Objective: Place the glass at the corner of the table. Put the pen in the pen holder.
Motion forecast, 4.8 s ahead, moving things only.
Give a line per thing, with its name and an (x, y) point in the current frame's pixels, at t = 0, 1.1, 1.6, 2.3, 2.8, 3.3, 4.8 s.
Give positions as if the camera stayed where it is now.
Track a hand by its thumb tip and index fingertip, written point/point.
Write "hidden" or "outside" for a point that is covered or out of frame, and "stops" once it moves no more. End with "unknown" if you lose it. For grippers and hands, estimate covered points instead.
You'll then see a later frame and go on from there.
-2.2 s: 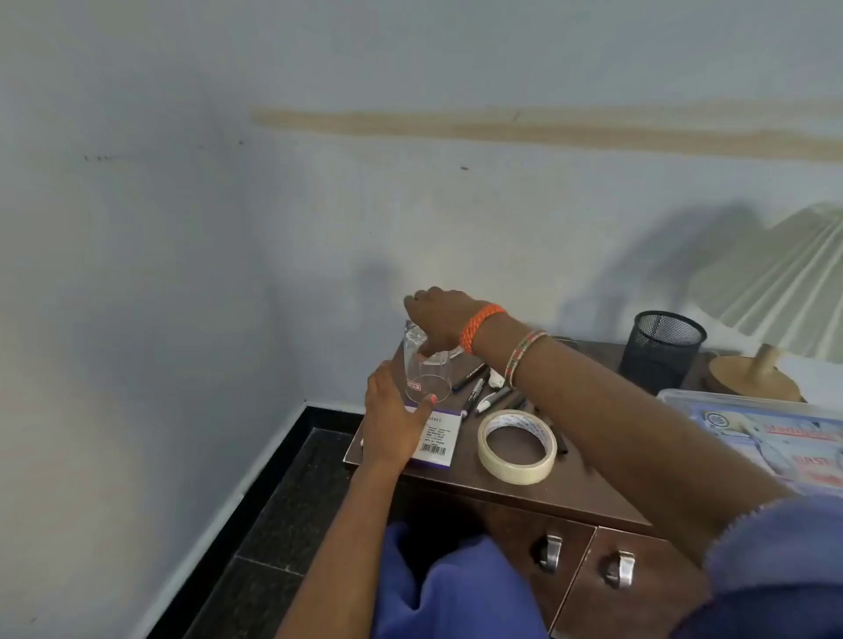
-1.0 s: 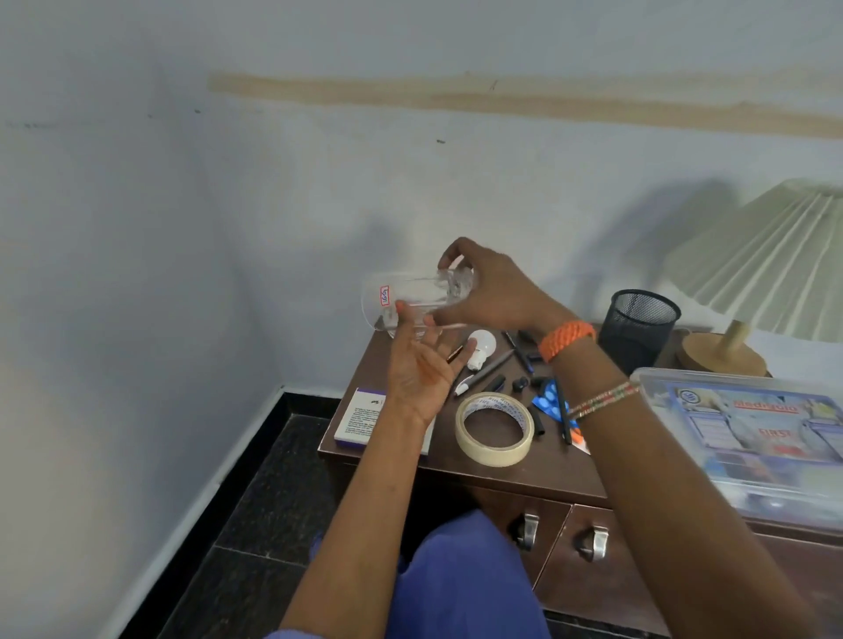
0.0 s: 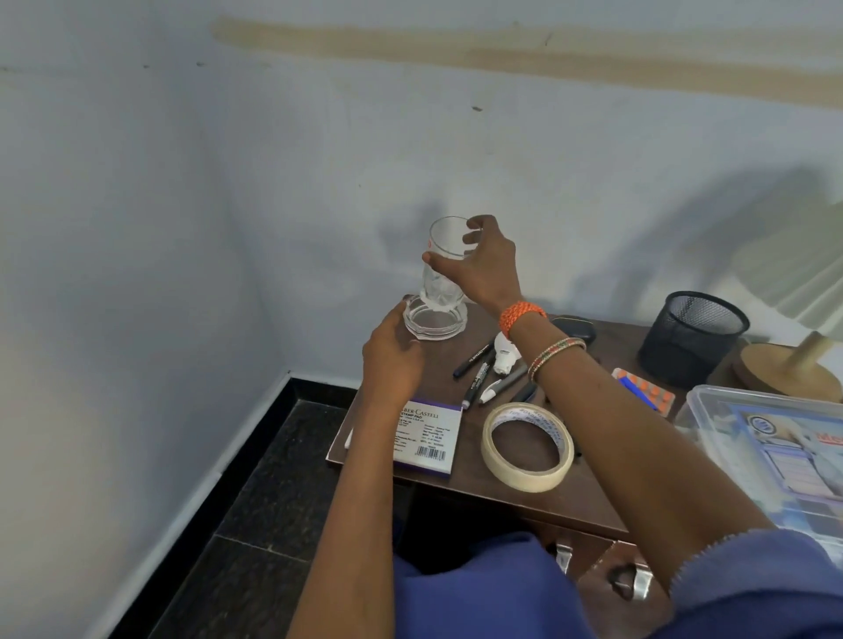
clear drinking glass: (447, 261) (430, 277) (435, 283) stops
black mesh pen holder: (692, 339) (692, 339) (692, 339) (692, 339) (692, 339) (692, 339) (629, 258)
left hand: (415, 331)/(411, 295) (412, 324)/(414, 319) (457, 314)/(462, 309) (533, 293)/(544, 284) (499, 324)/(512, 312) (517, 354)/(515, 328) (519, 300)/(531, 302)
right hand: (425, 254)/(469, 225) (407, 276)/(446, 241) (491, 229)/(534, 148) (617, 308)/(606, 301) (552, 314)/(544, 297) (549, 321)/(557, 316) (620, 286)/(610, 290)

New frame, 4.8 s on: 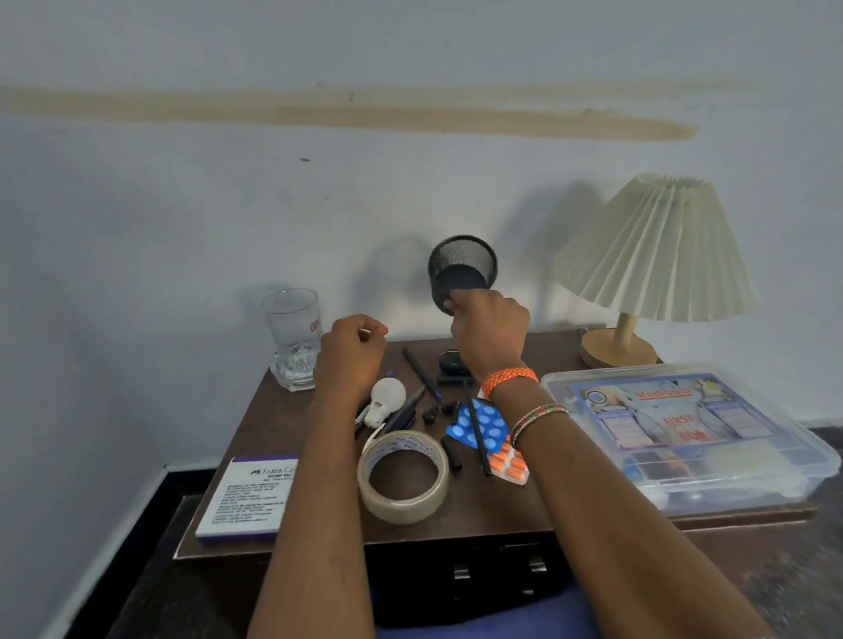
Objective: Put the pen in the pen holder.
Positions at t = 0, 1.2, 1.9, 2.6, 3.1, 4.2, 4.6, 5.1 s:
black mesh pen holder: (461, 273) (364, 349) stops
dark pen with blue tip: (421, 373) (421, 373) (421, 373) (434, 341) (429, 335) (418, 357) (413, 357) (422, 312)
dark pen cap: (454, 381) (454, 381) (454, 381) (454, 381) (454, 381) (454, 381) (455, 384) (488, 280)
left hand: (376, 330)/(388, 329) (348, 376)/(358, 371) (368, 392)/(381, 384) (380, 361)/(390, 350) (404, 356)/(408, 347) (396, 380)/(400, 371) (393, 379)/(396, 371) (394, 336)/(399, 326)
right hand: (462, 300)/(457, 305) (400, 292)/(394, 275) (438, 365)/(443, 355) (443, 304)/(448, 308) (479, 290)/(473, 286) (477, 371)/(470, 362) (477, 379)/(470, 368) (476, 292)/(470, 290)

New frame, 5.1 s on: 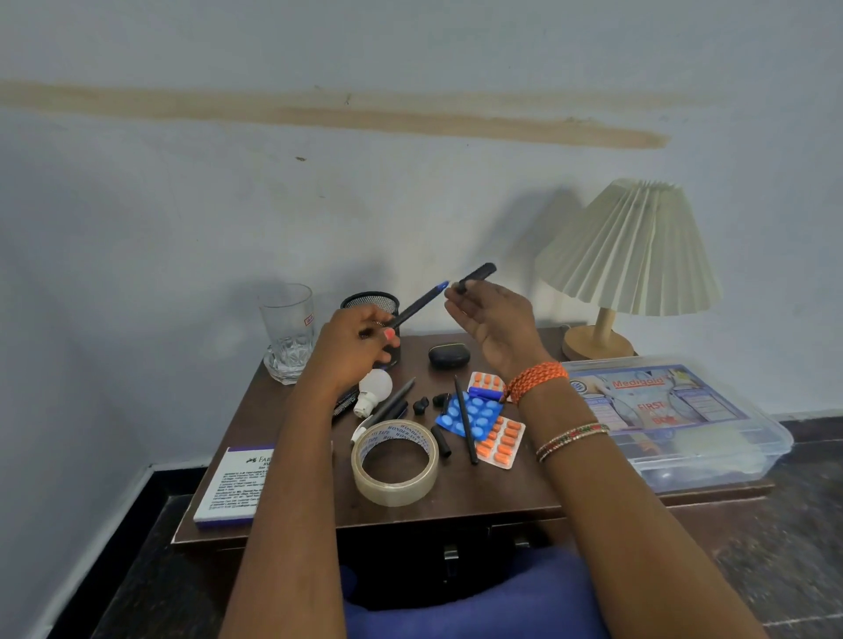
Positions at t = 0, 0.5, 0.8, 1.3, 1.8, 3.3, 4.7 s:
dark pen with blue tip: (414, 307) (410, 291) (407, 291) (418, 282) (420, 283) (361, 318) (357, 322)
dark pen cap: (477, 275) (478, 256) (476, 255) (456, 249) (458, 264) (368, 284) (367, 289)
dark pen with blue tip: (331, 405) (331, 405) (331, 405) (331, 405) (331, 405) hidden (348, 394)
left hand: (387, 328)/(392, 319) (386, 309)/(397, 296) (385, 307)/(395, 295) (399, 296)/(410, 285) (383, 297)/(403, 287) (328, 329)/(341, 316) (343, 404)/(333, 405)
right hand: (465, 287)/(460, 285) (462, 262)/(487, 248) (473, 258)/(488, 245) (465, 248)/(467, 235) (433, 267)/(461, 260) (372, 274)/(372, 273) (414, 309)/(415, 309)

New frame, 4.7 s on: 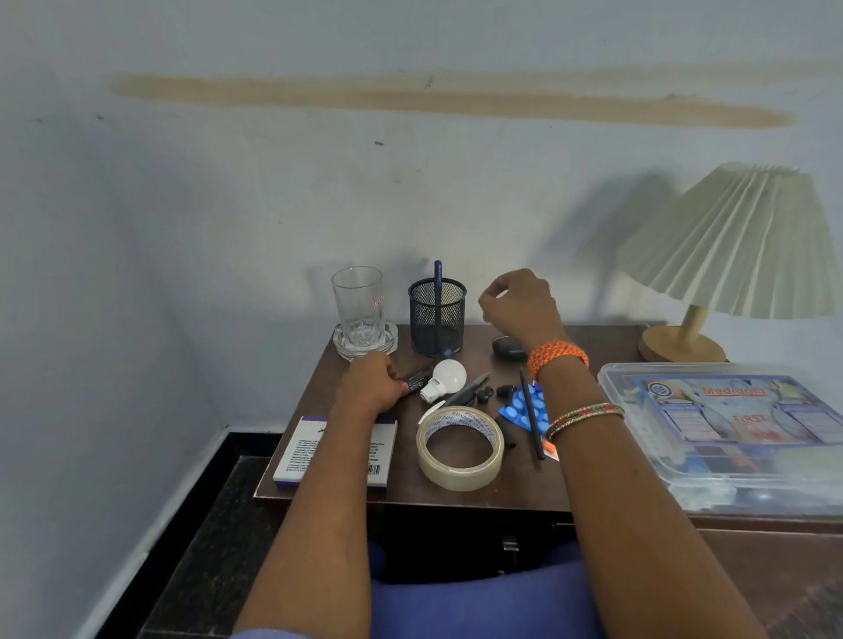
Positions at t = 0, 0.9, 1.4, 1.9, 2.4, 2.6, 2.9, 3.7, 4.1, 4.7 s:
dark pen with blue tip: (415, 377) (451, 328) (448, 330) (454, 305) (462, 297) (461, 294) (462, 295) (487, 305) (480, 296) (457, 299)
dark pen cap: (462, 398) (458, 399) (442, 369) (507, 254) (513, 257) (508, 259) (498, 266) (517, 280) (510, 275) (502, 283)
left hand: (407, 386)/(398, 386) (416, 326)/(402, 351) (407, 325)/(403, 352) (428, 306)/(430, 348) (434, 302)/(437, 343) (434, 298)/(438, 338) (437, 296)/(440, 339) (455, 308)/(460, 332) (446, 305)/(446, 332) (436, 304)/(432, 298)
right hand: (485, 296)/(484, 297) (477, 396)/(464, 384) (455, 375)/(453, 367) (494, 274)/(504, 246) (514, 249)/(520, 243) (517, 245)/(529, 248) (506, 247)/(509, 253) (511, 259)/(522, 277) (512, 261)/(516, 272) (497, 264)/(499, 279)

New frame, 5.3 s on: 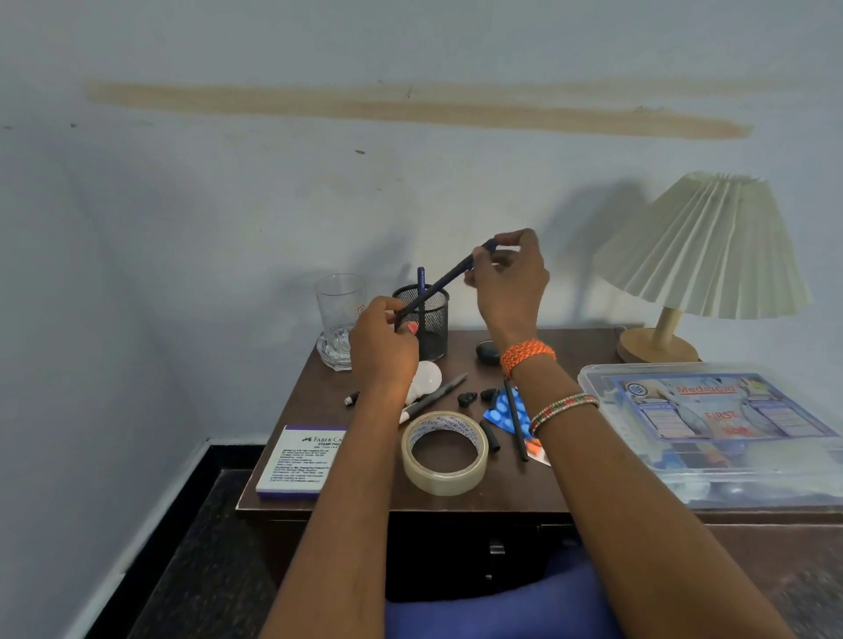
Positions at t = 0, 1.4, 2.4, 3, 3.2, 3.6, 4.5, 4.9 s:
dark pen with blue tip: (436, 286) (430, 308) stops
dark pen cap: (479, 253) (427, 279) stops
black marker pen: (353, 398) (353, 398) (390, 322) (465, 316) (484, 326) (491, 332) (478, 324) (476, 316)
blue marker cap: (531, 388) (531, 388) (531, 388) (531, 388) (530, 380) (527, 364) (520, 328) (521, 289)
left hand: (406, 321)/(400, 302) (362, 352)/(370, 346) (358, 329)/(350, 329) (431, 331)/(431, 336) (445, 337)/(446, 343) (445, 344)/(448, 348) (436, 338)/(437, 342) (432, 336)/(434, 337)
right hand: (483, 249)/(496, 242) (449, 264)/(435, 261) (497, 319)/(481, 321) (524, 356)/(521, 352) (525, 372)/(523, 355) (519, 374)/(520, 356) (517, 304)/(517, 303) (533, 282)/(538, 284)

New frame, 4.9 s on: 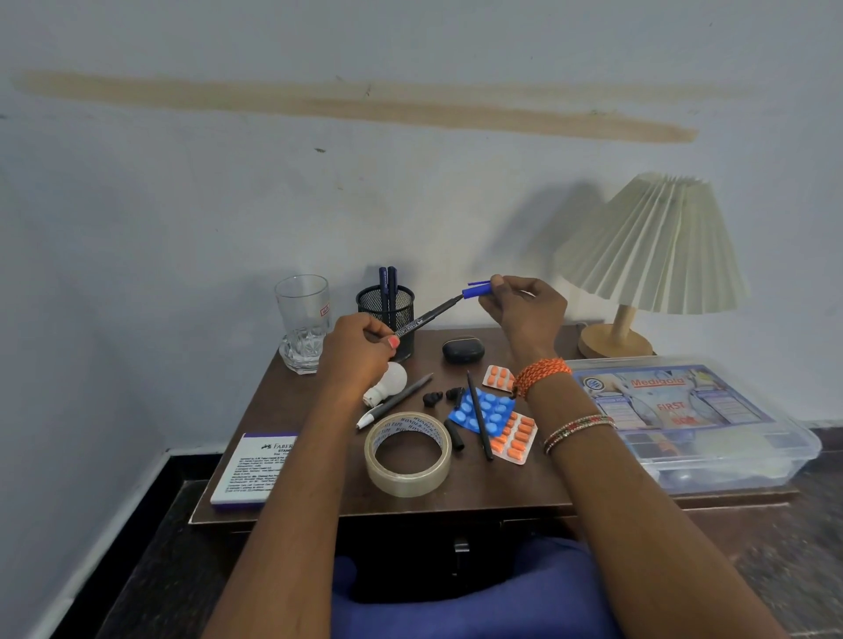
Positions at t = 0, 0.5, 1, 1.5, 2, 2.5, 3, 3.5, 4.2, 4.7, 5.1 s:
black marker pen: (425, 318) (427, 316) (426, 320) (428, 315) (417, 322) (410, 292) (403, 290) (400, 309) stops
blue marker cap: (478, 289) (486, 285) (469, 294) (455, 281) (433, 285) (452, 254) (420, 252) (408, 275) stops
left hand: (395, 337)/(396, 338) (395, 334)/(397, 334) (393, 338)/(396, 337) (406, 339)/(410, 337) (406, 346)/(407, 347) (381, 326)/(374, 307) (350, 334)/(363, 308) (355, 332)/(371, 313) (372, 350)/(395, 330) (375, 379)/(382, 374) (371, 378)/(384, 373)
right hand: (494, 281)/(499, 283) (507, 277)/(510, 275) (486, 279)/(487, 280) (474, 290)/(464, 268) (451, 299)/(438, 270) (438, 256)/(462, 243) (418, 264)/(425, 239) (402, 289)/(410, 260) (455, 262)/(436, 255) (454, 361)/(432, 359) (433, 373)/(417, 370)

